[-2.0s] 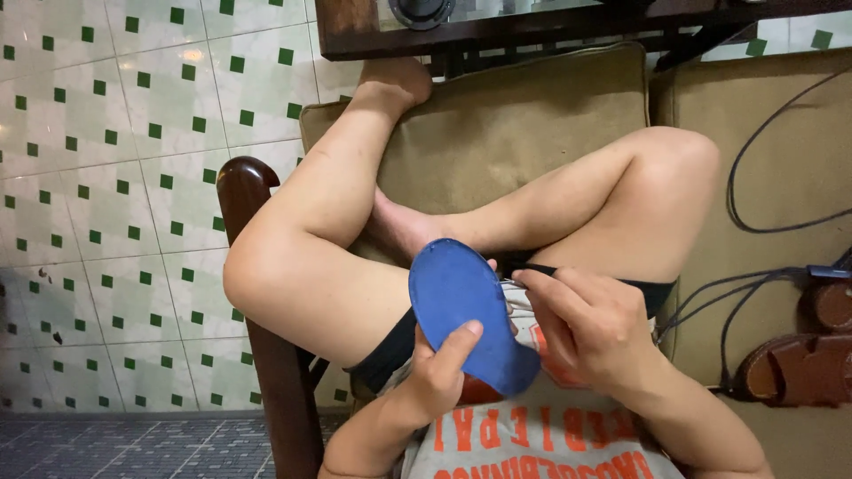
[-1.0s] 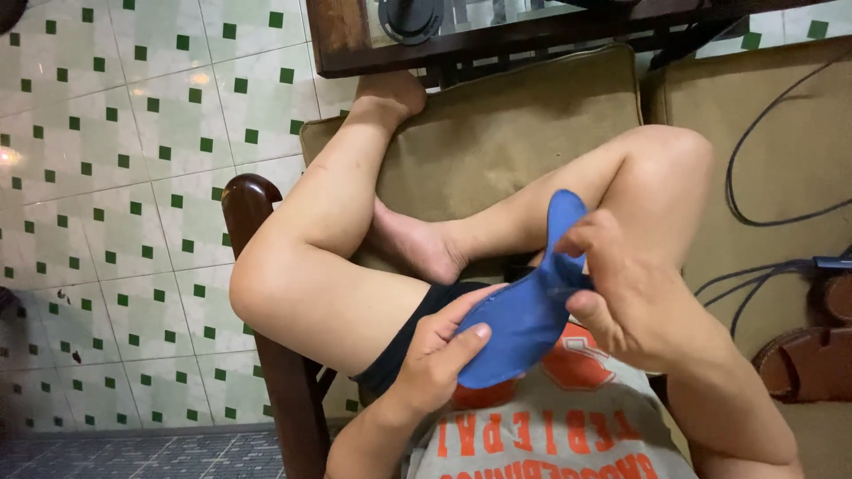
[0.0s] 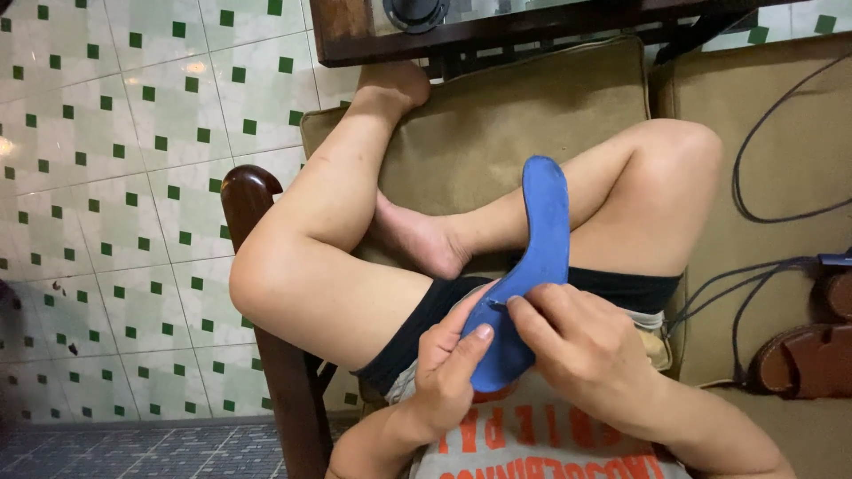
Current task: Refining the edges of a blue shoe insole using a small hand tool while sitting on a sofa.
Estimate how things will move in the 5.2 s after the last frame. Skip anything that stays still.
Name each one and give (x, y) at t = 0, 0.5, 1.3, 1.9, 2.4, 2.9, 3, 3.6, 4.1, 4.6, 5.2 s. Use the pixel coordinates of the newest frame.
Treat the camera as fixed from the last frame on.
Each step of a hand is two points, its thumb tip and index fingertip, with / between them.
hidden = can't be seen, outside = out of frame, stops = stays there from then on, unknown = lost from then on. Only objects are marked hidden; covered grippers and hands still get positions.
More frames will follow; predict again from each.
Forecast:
blue shoe insole: (537, 271) (540, 271) (538, 269) (540, 269) (546, 267) (545, 267) (548, 266) (551, 263) (549, 259) stops
left hand: (487, 327)/(500, 285) (493, 323)/(506, 282) (492, 321)/(504, 282) (492, 317)/(504, 279) (496, 317)/(510, 276) (496, 318)/(510, 277) (498, 318)/(512, 278) (501, 317)/(512, 275) stops

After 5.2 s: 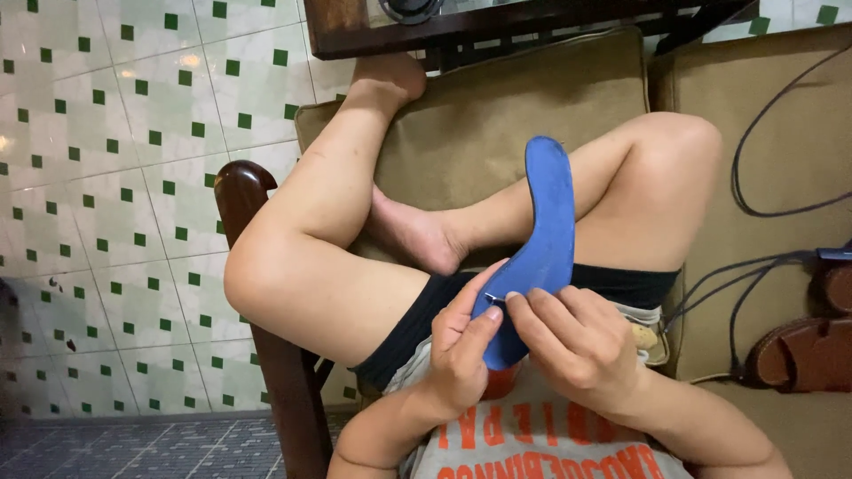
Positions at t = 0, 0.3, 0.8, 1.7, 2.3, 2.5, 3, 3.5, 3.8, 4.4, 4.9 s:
blue shoe insole: (545, 253) (549, 250) (548, 253) (550, 257) (565, 257) (557, 258) (553, 244) stops
small dark metal hand tool: (498, 298) (503, 293) (503, 296) (531, 295) (528, 295) (523, 293) (516, 282) (520, 290) (524, 285) (516, 287) (513, 286)
left hand: (495, 310)/(505, 265) (498, 310)/(508, 264) (498, 310)/(509, 265) (502, 325)/(510, 262) (509, 295)/(521, 268) (508, 299)/(520, 269) (507, 299)/(517, 261) (514, 304)/(520, 262) (513, 304)/(521, 264) stops
right hand: (524, 308)/(515, 298) (529, 305)/(521, 296) (533, 306)/(520, 297) (553, 308)/(543, 295) (546, 305)/(541, 293) (553, 303)/(539, 294) (554, 309)/(529, 281) (549, 311)/(535, 290) (552, 307)/(537, 286) (550, 304)/(529, 286) (541, 308)/(526, 285)

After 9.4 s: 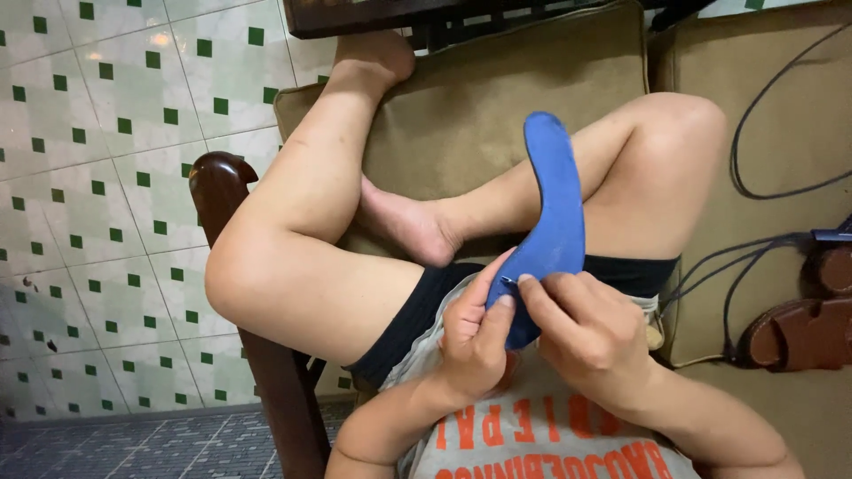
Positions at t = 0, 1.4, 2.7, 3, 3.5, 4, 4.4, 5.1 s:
blue shoe insole: (554, 234) (558, 232) (559, 233) (563, 228) (567, 234) (560, 254) (570, 261) (574, 257)
small dark metal hand tool: (511, 282) (512, 279) (508, 284) (515, 276) (509, 289) (549, 277) (528, 287) (537, 286)
left hand: (505, 296)/(515, 250) (508, 291)/(516, 246) (506, 290)/(519, 245) (511, 291)/(518, 243) (507, 293)/(520, 243) (500, 317)/(515, 243) (504, 298)/(529, 257) (510, 314)/(531, 265)
right hand: (555, 299)/(526, 280) (552, 294)/(526, 277) (555, 296)/(523, 285) (556, 294)/(529, 275) (557, 302)/(522, 290) (564, 282)/(555, 277) (566, 305)/(545, 291) (574, 305)/(553, 289)

